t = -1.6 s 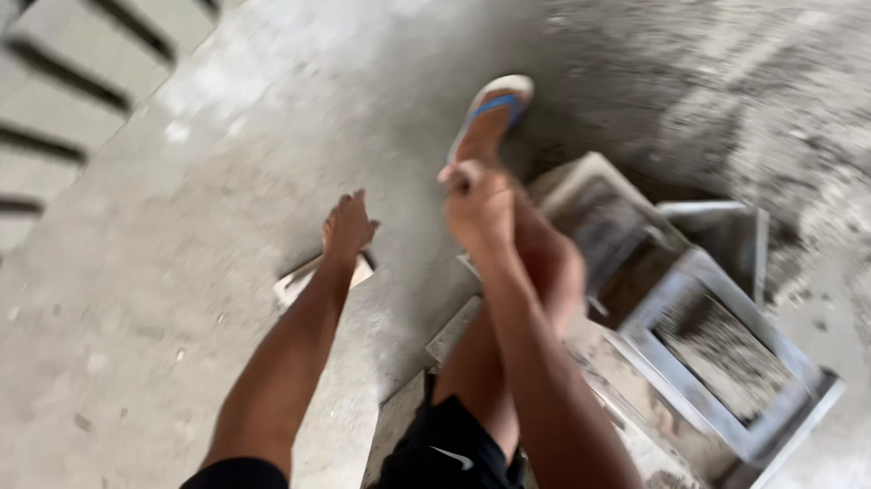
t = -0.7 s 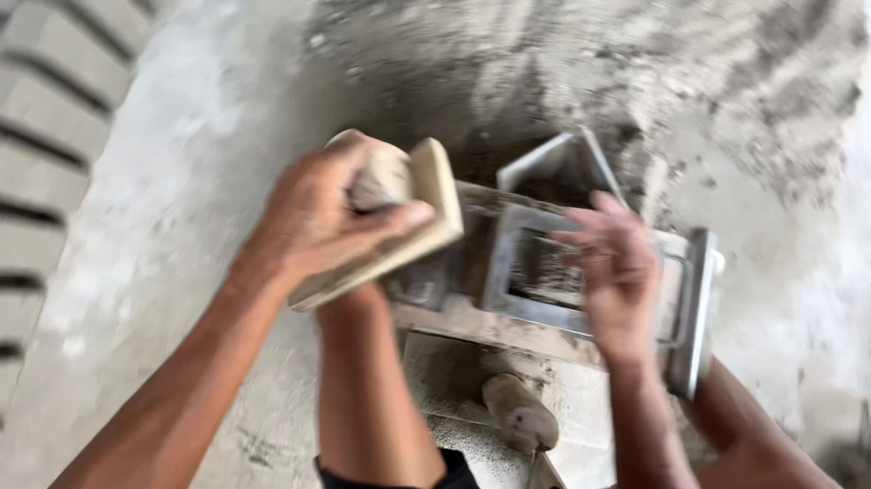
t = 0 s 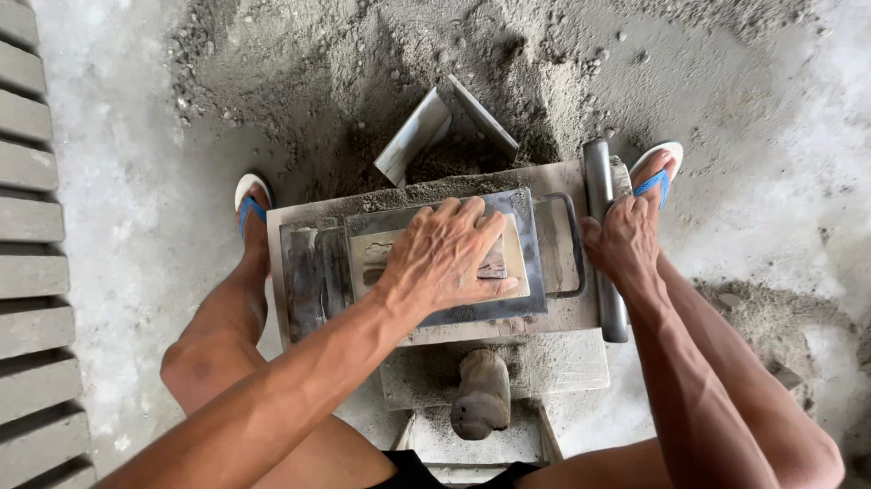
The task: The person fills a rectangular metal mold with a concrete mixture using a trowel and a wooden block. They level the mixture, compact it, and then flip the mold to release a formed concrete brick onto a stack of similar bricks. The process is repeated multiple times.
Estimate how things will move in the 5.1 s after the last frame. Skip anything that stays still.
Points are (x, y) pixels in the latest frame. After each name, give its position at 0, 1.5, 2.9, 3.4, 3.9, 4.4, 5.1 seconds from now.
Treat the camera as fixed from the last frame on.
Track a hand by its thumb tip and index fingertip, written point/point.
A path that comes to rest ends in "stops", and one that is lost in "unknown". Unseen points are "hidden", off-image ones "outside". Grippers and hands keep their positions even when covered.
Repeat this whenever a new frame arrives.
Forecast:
wooden press block: (442, 261) (424, 294) (388, 284) (391, 303) (416, 300) (424, 291) (397, 280)
steel pipe: (606, 242) (548, 377) (453, 330) (448, 377) (476, 315) (560, 327) (562, 251)
left hand: (519, 295)/(488, 241) (402, 339)/(385, 246) (391, 326)/(381, 254) (393, 333)/(379, 250) (399, 324)/(385, 251) (450, 318)/(433, 246) (431, 272)/(415, 228)
right hand: (584, 230)/(618, 220) (525, 355)/(519, 364) (430, 313)/(434, 343) (410, 328)/(416, 374) (454, 337)/(432, 356) (547, 308)/(533, 339) (488, 317)/(465, 287)

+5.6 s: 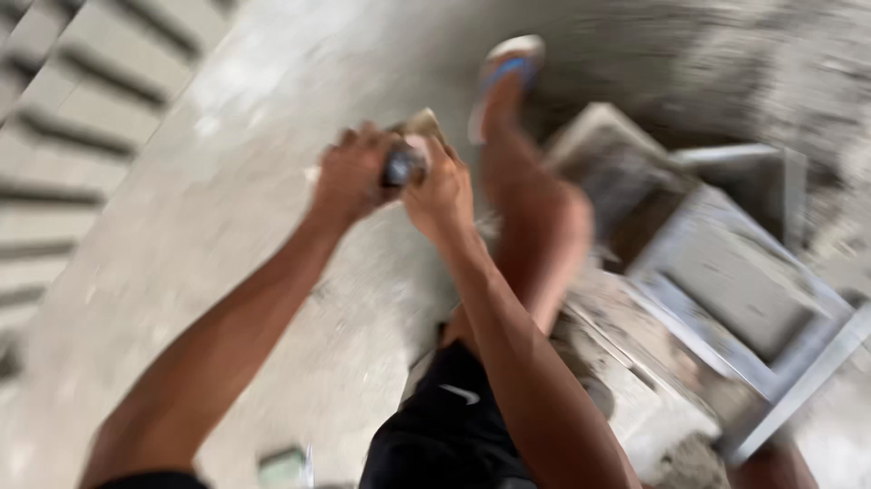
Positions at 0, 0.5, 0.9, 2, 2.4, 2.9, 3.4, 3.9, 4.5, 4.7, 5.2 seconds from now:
wooden press block: (397, 160) (389, 262) stops
flat metal scraper plate: hidden hidden hidden outside outside outside outside (820, 366) outside (706, 260) (788, 309)
left hand: (403, 202)/(400, 151) (500, 174)/(485, 138) (747, 239)/(760, 200) outside outside outside outside (759, 258)/(770, 227) (681, 176)/(691, 143) (707, 187)/(715, 154) (742, 236)/(753, 204)
right hand: (424, 177)/(415, 142) (548, 160)/(545, 116) (808, 342)/(854, 332) outside outside outside outside (785, 385)/(809, 390) outside (723, 278)/(777, 270) (803, 320)/outside

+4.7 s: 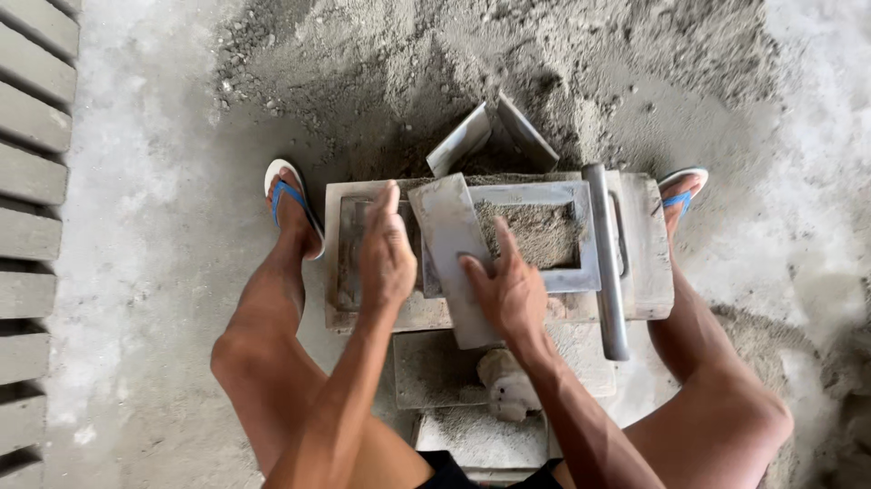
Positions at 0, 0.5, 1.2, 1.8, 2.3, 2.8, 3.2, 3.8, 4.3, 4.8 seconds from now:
flat metal scraper plate: (456, 258) (558, 232) (561, 184) (499, 223) (568, 224) (585, 165) (558, 234) (477, 263) (790, 319) (853, 453)
left hand: (394, 224)/(394, 190) (463, 225)/(459, 193) (459, 221)/(457, 188) (357, 236)/(358, 198) (466, 229)/(464, 197) (468, 224)/(465, 190) (467, 222)/(461, 189) (469, 220)/(486, 185) (701, 234)/(709, 227) outside
right hand: (473, 265)/(508, 226) (561, 241)/(623, 198) (590, 200)/(595, 188) (506, 251)/(521, 243) (573, 240)/(610, 203) (601, 191)/(618, 187) (556, 252)/(579, 270) (484, 284)/(482, 272) (794, 353)/(788, 331) (818, 483)/(848, 467)

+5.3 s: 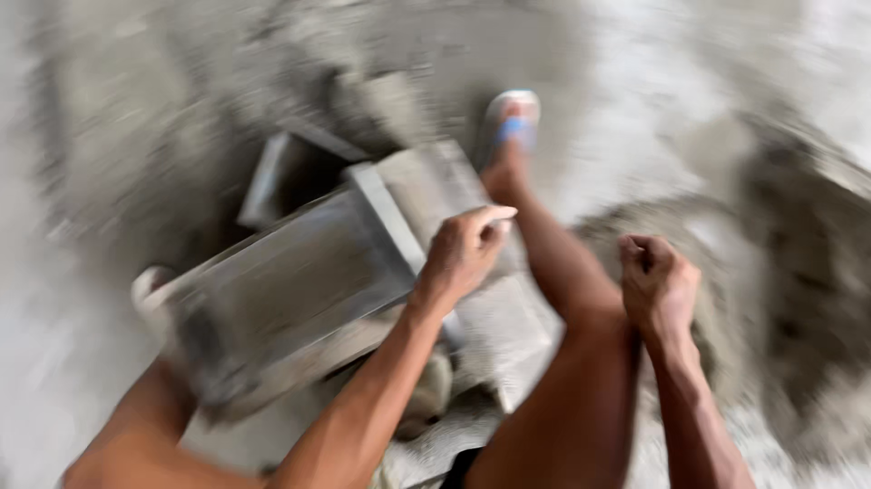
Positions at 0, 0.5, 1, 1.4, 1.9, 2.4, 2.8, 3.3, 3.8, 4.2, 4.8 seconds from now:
steel pipe: (401, 244) (401, 244) (401, 244) (421, 253) (417, 249) (421, 278) (307, 346) (305, 324) (297, 323) (314, 300) (338, 320)
dark metal press lid with handle: (207, 346) (207, 346) (154, 356) (298, 273) (325, 265) (323, 268) (308, 287) (302, 275) (307, 289) (307, 281) (313, 283)
left hand: (502, 230)/(512, 220) (193, 334)/(163, 343) (176, 340)/(144, 353) (311, 299)/(289, 263) (348, 291)/(328, 255) (359, 290)/(328, 243) (309, 342)/(264, 274) stops
right hand: (622, 255)/(623, 258) (210, 326)/(208, 317) (378, 266)/(384, 247) (437, 252)/(449, 252) (434, 244)/(443, 237) (416, 257)/(426, 240) (270, 318)/(294, 297) (268, 298)/(297, 329) (258, 305)/(297, 313) (294, 310)/(321, 306) (320, 300)/(346, 325)

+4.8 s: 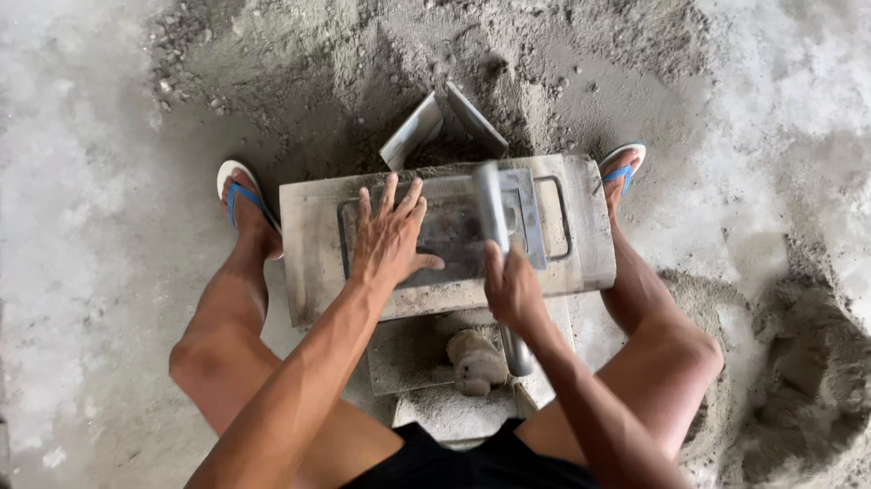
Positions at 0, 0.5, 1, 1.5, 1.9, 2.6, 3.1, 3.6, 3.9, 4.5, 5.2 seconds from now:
steel pipe: (501, 266) (484, 272) (476, 255) (487, 251) (473, 272) (505, 259) (597, 239) (580, 204) (582, 217) stops
rectangular metal mold: (456, 228) (456, 228) (456, 228) (456, 228) (456, 228) (456, 228) (457, 229) (454, 221) (458, 244) (498, 381) (467, 343)
dark metal press lid with handle: (453, 231) (450, 230) (447, 220) (447, 234) (442, 222) (457, 230) (456, 220) (456, 220) (459, 245) (499, 389) (490, 396)
left hand: (444, 277)/(423, 211) (436, 273)/(416, 213) (432, 267)/(414, 212) (434, 275)/(413, 216) (432, 274)/(410, 213) (447, 279)/(424, 220) (359, 194)/(339, 200) (356, 191)/(347, 207) (368, 196)/(352, 208) (387, 347)/(390, 371) (403, 342)/(403, 357)
right hand: (497, 244)/(496, 274) (475, 253)/(472, 264) (461, 239)/(461, 276) (486, 244)/(483, 268) (471, 259)/(470, 281) (493, 286)/(492, 278) (590, 216)/(590, 243) (575, 199)/(597, 168) (564, 220)/(557, 219) (608, 326)/(586, 347) (586, 328)/(574, 325)

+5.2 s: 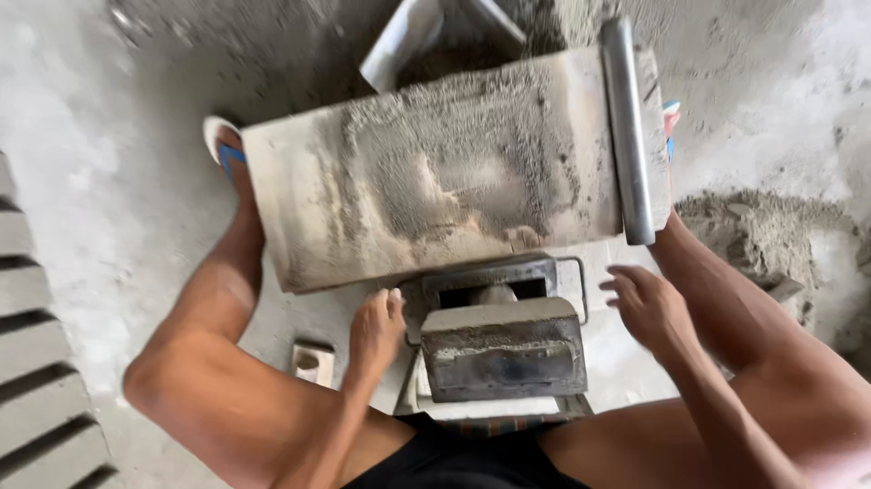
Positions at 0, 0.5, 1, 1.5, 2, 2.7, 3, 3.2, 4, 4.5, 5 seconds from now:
dark metal press lid with handle: (504, 360) (505, 348) (420, 263) (277, 189) (284, 193) (284, 190) (284, 190) (284, 190) hidden hidden hidden
concrete brick: (501, 323) (501, 323) (501, 323) (501, 323) (501, 323) (500, 325) (449, 272) (106, 195) hidden hidden outside
left hand: (402, 305)/(405, 320) (537, 397)/(530, 358) (441, 309)/(398, 278) (263, 184)/(223, 192) (298, 211)/(256, 215) (389, 296)/(426, 300) (285, 251)/(342, 239) outside/(42, 259) unknown
right hand: (620, 285)/(606, 278) (596, 417)/(612, 376) (495, 306)/(480, 267) (316, 170)/(282, 147) (550, 250)/(531, 225) (586, 289)/(553, 297) (544, 207)/(504, 218) outside unknown

